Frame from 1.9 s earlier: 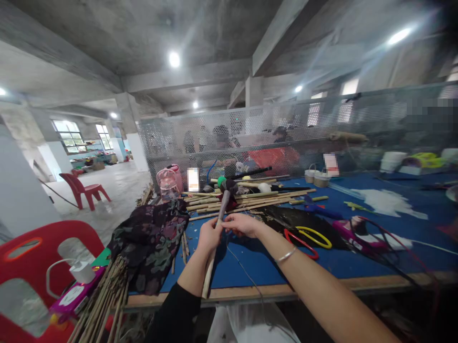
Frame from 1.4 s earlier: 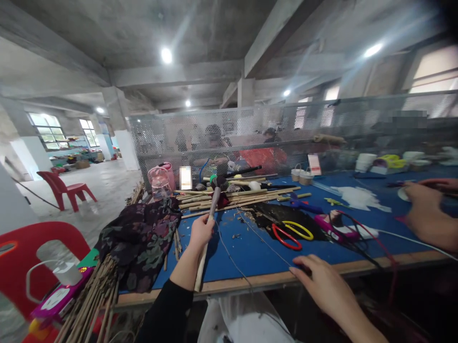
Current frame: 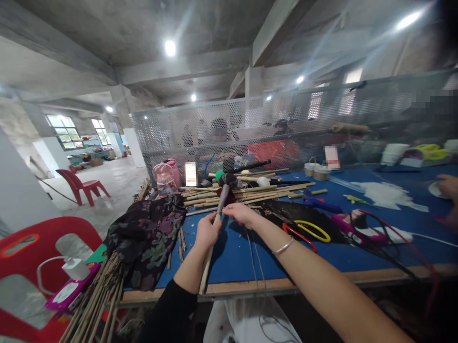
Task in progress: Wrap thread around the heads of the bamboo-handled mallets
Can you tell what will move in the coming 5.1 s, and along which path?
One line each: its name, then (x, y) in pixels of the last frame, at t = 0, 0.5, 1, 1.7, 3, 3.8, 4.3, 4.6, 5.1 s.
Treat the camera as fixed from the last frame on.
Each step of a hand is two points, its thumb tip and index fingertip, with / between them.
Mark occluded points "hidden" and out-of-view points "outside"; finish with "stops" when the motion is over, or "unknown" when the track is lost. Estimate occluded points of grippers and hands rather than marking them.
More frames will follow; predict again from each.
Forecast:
bamboo-handled mallet with grey neck and dark head: (215, 227) (220, 222) (231, 228) (230, 230) (233, 229) (229, 227) (229, 226) (232, 229) (229, 231)
left hand: (222, 221)/(224, 216) (227, 212)/(225, 215) (241, 220)/(231, 224) (235, 224)/(230, 226) (235, 224)/(234, 224) (233, 223)/(231, 226) (237, 223)/(228, 225) (236, 224)/(236, 229) (236, 226)/(235, 226)
right hand: (220, 211)/(226, 216) (226, 208)/(229, 213) (230, 210)/(236, 215) (230, 212)/(231, 216) (230, 212)/(233, 216) (232, 211)/(233, 215) (230, 211)/(234, 215) (229, 214)/(233, 217) (230, 215)/(232, 216)

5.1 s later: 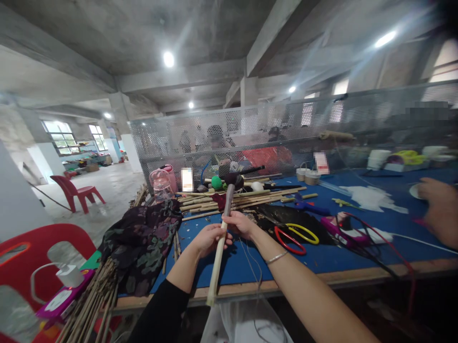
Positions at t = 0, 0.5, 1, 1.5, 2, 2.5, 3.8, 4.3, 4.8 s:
bamboo-handled mallet with grey neck and dark head: (223, 234) (220, 231) (221, 229) (219, 226) (221, 225) (223, 230) stops
length of thin grey thread: (250, 261) (250, 261) (252, 259) (246, 247) (242, 243) (247, 249) (249, 257) (251, 258) (252, 259)
left hand: (229, 229)/(228, 230) (229, 225)/(227, 228) (231, 224)/(226, 230) (226, 214)/(220, 211) (228, 223)/(226, 218) (229, 223)/(225, 218) (227, 224)/(230, 216) (228, 222)/(228, 220) (230, 222)/(231, 222)
right hand: (223, 219)/(226, 220) (223, 215)/(227, 218) (221, 214)/(227, 219) (215, 212)/(216, 218) (218, 215)/(218, 221) (219, 216)/(221, 221) (219, 218)/(222, 222) (220, 217)/(225, 222) (223, 217)/(227, 221)

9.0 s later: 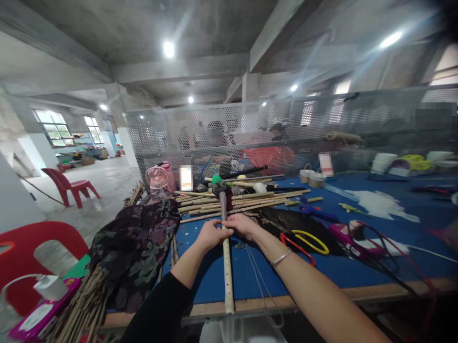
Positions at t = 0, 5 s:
bamboo-handled mallet with grey neck and dark head: (225, 239) (207, 238)
length of thin grey thread: (257, 272) (263, 254)
left hand: (233, 231)/(227, 225) (211, 218)/(214, 222)
right hand: (221, 222)/(229, 226) (239, 198)/(245, 201)

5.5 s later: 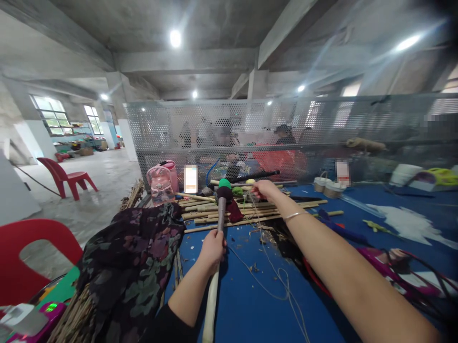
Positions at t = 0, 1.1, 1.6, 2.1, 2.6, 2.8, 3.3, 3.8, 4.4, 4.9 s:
bamboo-handled mallet with grey neck and dark head: (217, 255) (225, 257) (228, 258) (235, 261) (248, 261) (244, 260) (243, 262) stops
length of thin grey thread: (276, 273) (274, 294) (275, 298) (278, 295) (281, 294) (277, 293) (276, 291) (280, 292) stops
left hand: (223, 231)/(224, 236) (236, 233)/(236, 240) (222, 222)/(237, 235) (227, 224)/(243, 241) (252, 249)/(248, 257) (250, 249)/(245, 257) (250, 251)/(241, 256) stops
right hand: (252, 185)/(252, 190) (234, 219)/(232, 230) (232, 235)/(237, 233) (236, 238)/(236, 240) (242, 235)/(244, 237) (234, 238)/(241, 242) (233, 239)/(240, 242) (234, 241)/(238, 243) stops

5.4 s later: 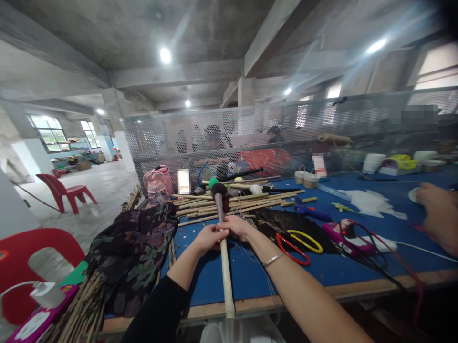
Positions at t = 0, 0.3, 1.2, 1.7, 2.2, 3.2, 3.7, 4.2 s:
left hand: (229, 231)/(224, 234) (229, 231)/(225, 234) (230, 231)/(223, 234) (231, 231)/(220, 235) (230, 230)/(222, 235) (228, 231)/(223, 238) (218, 210)/(212, 219) unknown

